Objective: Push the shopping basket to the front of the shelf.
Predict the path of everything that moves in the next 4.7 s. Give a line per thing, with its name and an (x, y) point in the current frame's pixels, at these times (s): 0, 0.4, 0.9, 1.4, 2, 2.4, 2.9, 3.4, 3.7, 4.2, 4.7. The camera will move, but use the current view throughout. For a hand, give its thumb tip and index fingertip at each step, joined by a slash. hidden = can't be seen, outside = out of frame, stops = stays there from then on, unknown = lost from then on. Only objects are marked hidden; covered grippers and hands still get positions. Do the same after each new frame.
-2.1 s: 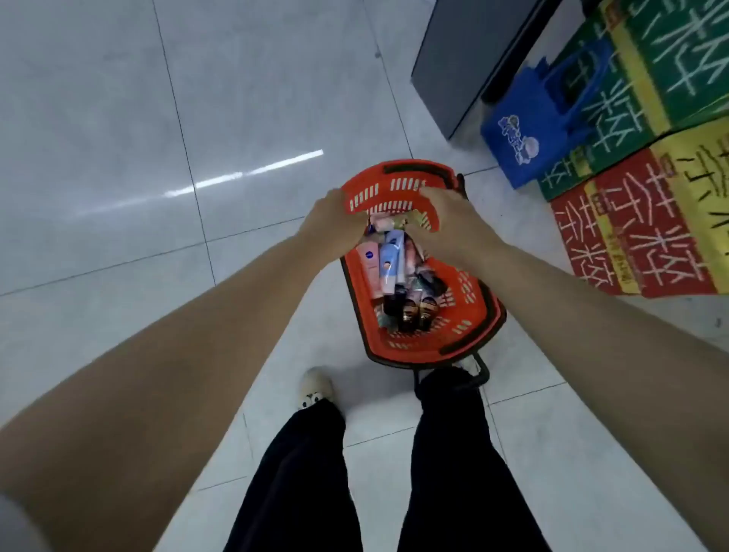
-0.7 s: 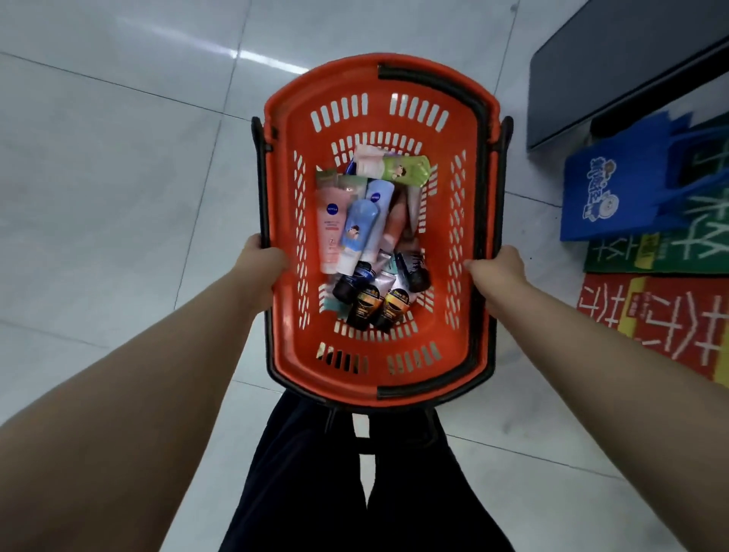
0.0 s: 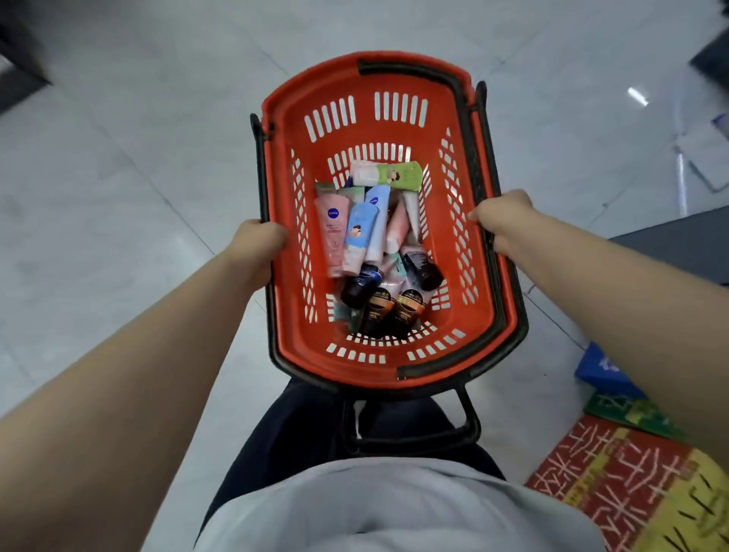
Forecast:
red shopping basket: (385, 225) (186, 215) outside outside outside outside outside outside outside outside outside
left hand: (288, 242)/(294, 230) (91, 239)/(100, 228) outside outside outside outside outside outside outside outside outside
right hand: (471, 212)/(479, 207) (276, 187)/(291, 184) (77, 131)/(99, 126) outside outside outside outside outside outside outside outside

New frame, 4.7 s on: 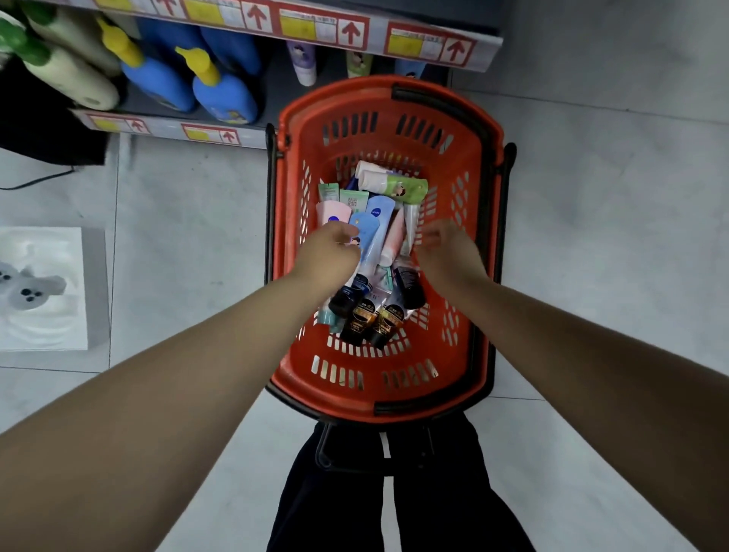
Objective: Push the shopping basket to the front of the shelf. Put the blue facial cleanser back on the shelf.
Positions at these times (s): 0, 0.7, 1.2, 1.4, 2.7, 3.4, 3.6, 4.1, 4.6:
red shopping basket: (385, 250) (385, 250) (385, 250) (385, 250) (385, 250) (385, 250) (396, 295) (466, 303) (519, 308)
blue cartoon cleanser tube: (360, 228) (357, 251) (359, 259) (343, 266) (216, 104) (255, 107) (259, 130) (348, 153) (409, 165)
left hand: (348, 244)/(355, 224) (348, 273)/(353, 267) (351, 285)/(356, 277) (342, 298)/(347, 284) (214, 133)/(225, 119) (271, 127)/(273, 120) (278, 151)/(282, 147) (361, 175)/(362, 164) (409, 192)/(412, 176)
right hand: (425, 242)/(421, 229) (361, 268)/(363, 266) (364, 297)/(358, 278) (358, 306)/(346, 288) (223, 142)/(216, 127) (264, 141)/(269, 121) (267, 166)/(280, 144) (360, 208)/(374, 161) (406, 205)/(410, 186)

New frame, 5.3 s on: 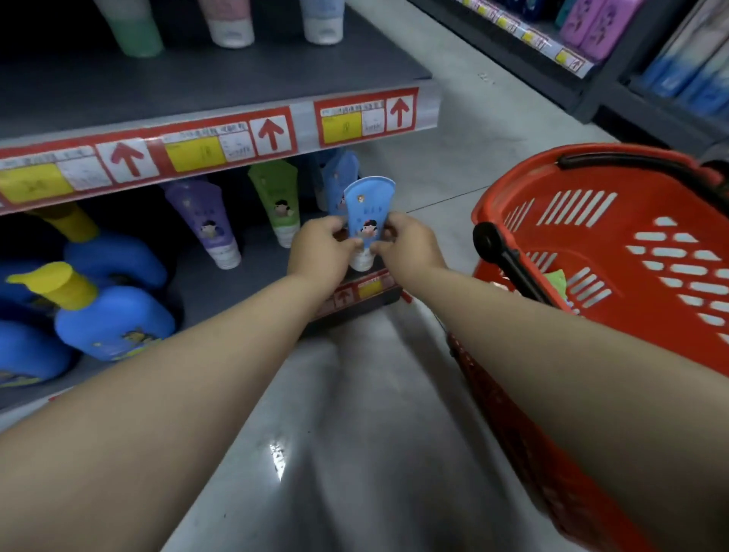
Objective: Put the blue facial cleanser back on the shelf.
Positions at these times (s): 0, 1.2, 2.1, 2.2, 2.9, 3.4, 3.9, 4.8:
light blue Nivea tube: (400, 361) (400, 361) (400, 361) (400, 361) (565, 339) (598, 211) (414, 187) (328, 26)
left hand: (362, 236)/(359, 218) (344, 262)/(340, 244) (696, 307)/(670, 248) (686, 338)/(642, 297) (609, 345)/(620, 361) (656, 229)/(662, 222) (462, 197)/(457, 196) outside
right hand: (372, 243)/(370, 227) (382, 257)/(378, 236) (678, 320)/(659, 259) (671, 349)/(654, 303) (586, 365)/(574, 356) (672, 224)/(625, 226) (471, 184)/(455, 198) outside

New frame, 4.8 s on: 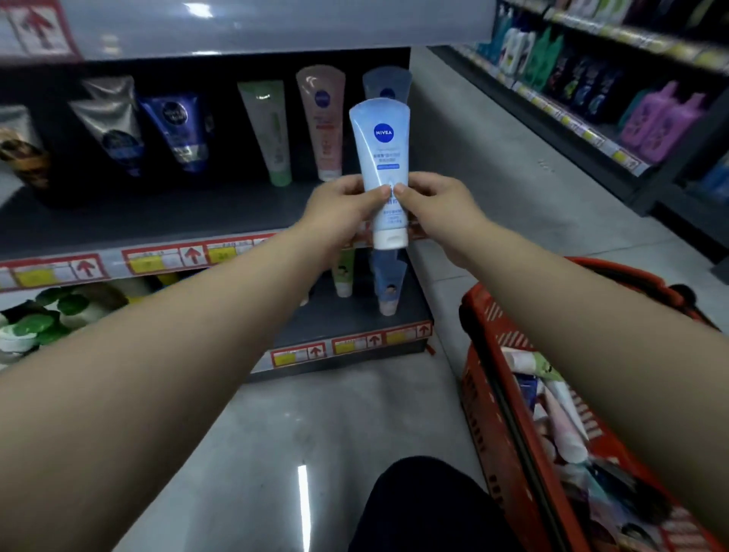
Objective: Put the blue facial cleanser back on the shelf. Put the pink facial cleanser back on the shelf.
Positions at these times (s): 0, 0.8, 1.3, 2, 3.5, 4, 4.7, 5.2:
light blue Nivea tube: (384, 173) (397, 143) (396, 144) (396, 133) stops
pink Nivea tube: (528, 444) (528, 444) (528, 444) (528, 444) (537, 407) (538, 302) (353, 164) (329, 137)
left hand: (389, 192)/(389, 185) (388, 170)/(386, 152) (394, 184)/(393, 160) (511, 263)/(523, 232) (535, 389)/(518, 328) (536, 296)/(547, 292) (351, 168)/(343, 157) (319, 146)/(316, 121)
right hand: (394, 187)/(387, 180) (402, 173)/(401, 160) (401, 177)/(408, 168) (517, 273)/(519, 238) (525, 407)/(522, 403) (533, 291)/(520, 289) (355, 171)/(352, 167) (328, 147)/(331, 143)

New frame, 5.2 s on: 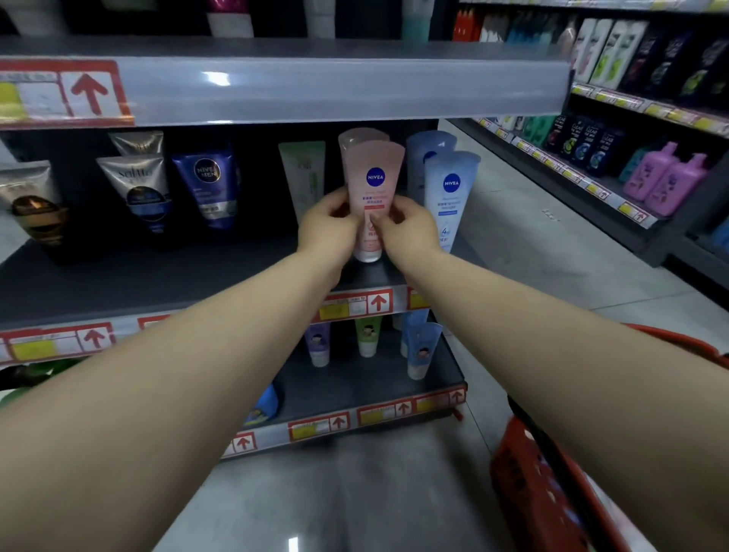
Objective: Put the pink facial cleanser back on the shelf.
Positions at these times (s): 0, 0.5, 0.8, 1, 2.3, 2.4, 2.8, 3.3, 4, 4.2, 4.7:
pink Nivea tube: (371, 199) (368, 198) (367, 183) stops
pink Nivea tube: (633, 522) (633, 522) (633, 522) (633, 522) (642, 517) (644, 533) (632, 457) (646, 399) (415, 229) (388, 210) (377, 214)
left hand: (365, 210)/(361, 184) (366, 234)/(357, 199) (373, 251)/(365, 216) (403, 271)/(408, 229) outside/(617, 533) (647, 529)/(627, 523) (643, 469)/(629, 460) (642, 400)/(648, 401) (412, 252)/(406, 232) (380, 228)/(371, 210) (364, 245)/(363, 215)
right hand: (372, 211)/(374, 205) (369, 223)/(374, 214) (376, 241)/(394, 219) (421, 270)/(418, 239) (620, 517)/(644, 532) (621, 506)/(628, 523) (648, 485)/(635, 480) (658, 411)/(637, 401) (419, 250)/(414, 241) (391, 232)/(390, 223) (378, 235)/(382, 227)

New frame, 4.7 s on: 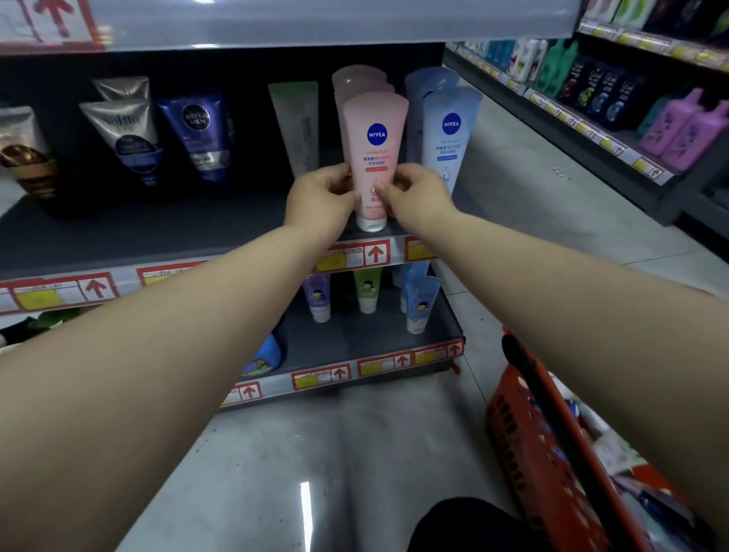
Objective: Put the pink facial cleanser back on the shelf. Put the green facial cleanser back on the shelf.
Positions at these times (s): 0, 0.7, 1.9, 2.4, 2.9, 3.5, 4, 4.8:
white and mint green tube: (615, 453) (615, 453) (644, 463) (646, 466) (655, 435) (602, 345) (421, 257) (295, 152)
left hand: (360, 192)/(359, 162) (538, 289)/(547, 246) (622, 474)/(604, 465) (633, 472)/(632, 486) (634, 436)/(641, 439) (587, 342)/(585, 340) (417, 257)/(418, 254) (287, 171)/(277, 149)
right hand: (375, 183)/(379, 176) (551, 294)/(542, 250) (620, 470)/(612, 470) (623, 463)/(617, 458) (651, 436)/(629, 434) (601, 340)/(585, 340) (432, 255)/(422, 255) (294, 201)/(293, 166)

